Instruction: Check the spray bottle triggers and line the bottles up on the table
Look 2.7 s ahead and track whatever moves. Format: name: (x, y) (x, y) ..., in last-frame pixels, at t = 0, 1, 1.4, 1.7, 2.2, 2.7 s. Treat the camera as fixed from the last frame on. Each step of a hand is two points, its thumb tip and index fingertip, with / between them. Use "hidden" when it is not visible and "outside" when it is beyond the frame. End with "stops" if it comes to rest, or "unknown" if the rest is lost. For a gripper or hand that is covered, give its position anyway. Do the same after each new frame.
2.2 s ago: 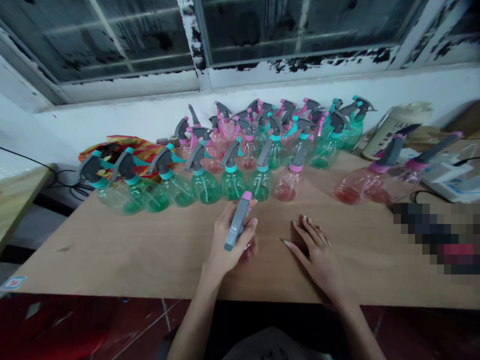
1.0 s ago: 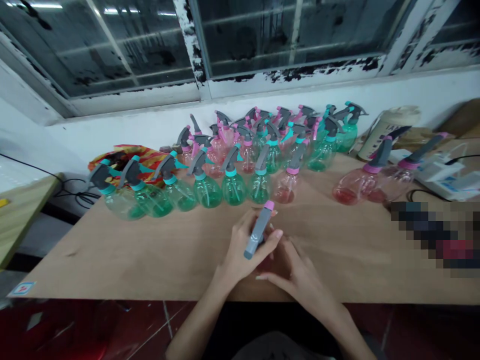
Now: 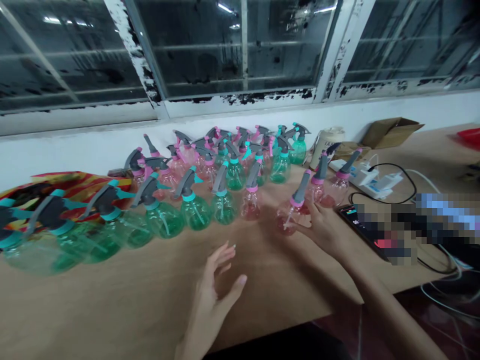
pink spray bottle with grey trigger: (291, 213) (278, 198) stops
pink spray bottle with grey trigger: (315, 189) (315, 189) (311, 193) (311, 196) (288, 242) (215, 285)
left hand: (238, 273)/(228, 246) (229, 271)/(225, 255) (227, 277)/(222, 261) (227, 280)/(223, 263) (245, 282)/(240, 255) (227, 294)/(209, 247)
right hand: (288, 219)/(297, 203) (316, 202)/(319, 201) (307, 194)/(321, 185) (308, 198)/(321, 191) (277, 253)/(296, 241) (206, 313)/(219, 281)

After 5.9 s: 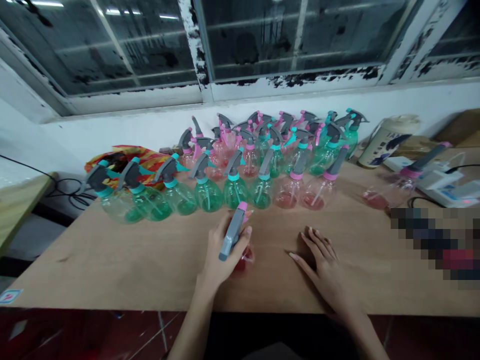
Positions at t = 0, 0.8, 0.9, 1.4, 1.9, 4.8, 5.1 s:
pink spray bottle with grey trigger: (239, 245) (241, 246) (241, 246) (241, 246) (241, 247) (244, 246) (249, 248)
left hand: (247, 228)/(247, 216) (248, 224)/(250, 220) (248, 224)/(249, 223) (251, 228)/(252, 216) (255, 232)/(252, 213) (260, 234)/(254, 213) unknown
right hand: (295, 258)/(302, 236) (282, 258)/(288, 233) unknown

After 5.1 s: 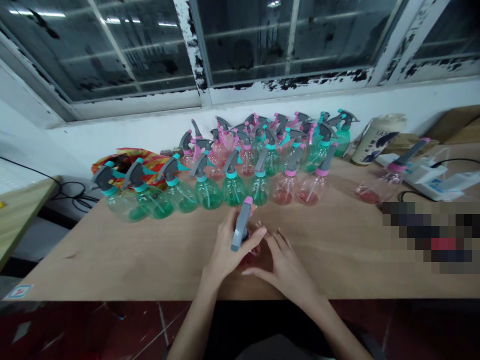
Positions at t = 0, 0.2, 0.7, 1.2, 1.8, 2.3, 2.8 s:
pink spray bottle with grey trigger: (246, 240) (252, 243) (313, 231) (351, 196) (345, 182) stops
pink spray bottle with grey trigger: (383, 182) (383, 182) (383, 182) (383, 182) (383, 182) (383, 182) (393, 175)
right hand: (246, 271)/(255, 229) (239, 271)/(250, 235) (310, 249)/(319, 224) (351, 206)/(356, 188) (346, 190)/(353, 173) (384, 176)/(399, 165) (390, 171)/(403, 164)

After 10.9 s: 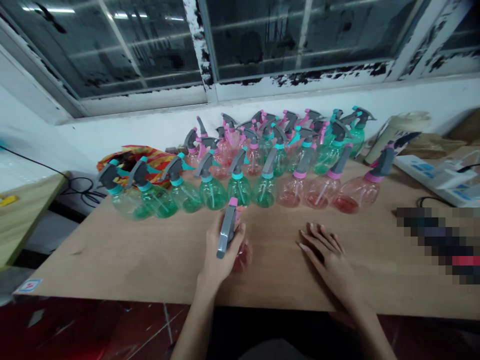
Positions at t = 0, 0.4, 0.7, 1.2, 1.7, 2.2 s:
pink spray bottle with grey trigger: (236, 244) (236, 245) (237, 245) (275, 252) (339, 255) (392, 237)
left hand: (241, 225)/(240, 216) (240, 222)/(239, 220) (245, 225)/(239, 207) (296, 246)/(279, 217) (356, 280)/(321, 212) (310, 263)/(296, 224)
right hand: (305, 250)/(302, 234) (304, 250)/(302, 233) (302, 250)/(300, 232) (269, 279)/(276, 236) (335, 269)/(335, 242) (397, 240)/(401, 222)

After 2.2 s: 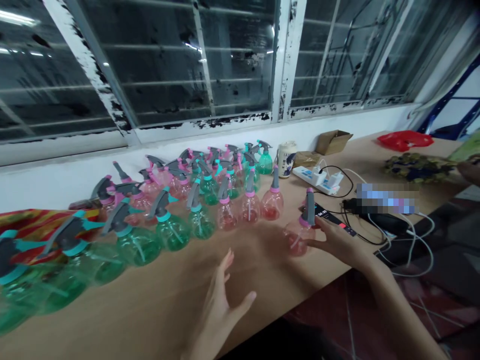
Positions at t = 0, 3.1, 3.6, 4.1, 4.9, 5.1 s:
pink spray bottle with grey trigger: (301, 235) hidden hidden (293, 198) stops
green spray bottle with grey trigger: (11, 306) outside outside outside (169, 311) (170, 310)
left hand: (247, 289)/(231, 253) outside outside (117, 335)/(108, 334) (189, 284)/(172, 251) (190, 278)/(186, 251)
right hand: (303, 237)/(303, 221) (215, 344)/(201, 317) (210, 353)/(195, 313) (209, 344)/(203, 311) (235, 310)/(231, 285) (236, 309)/(232, 285)

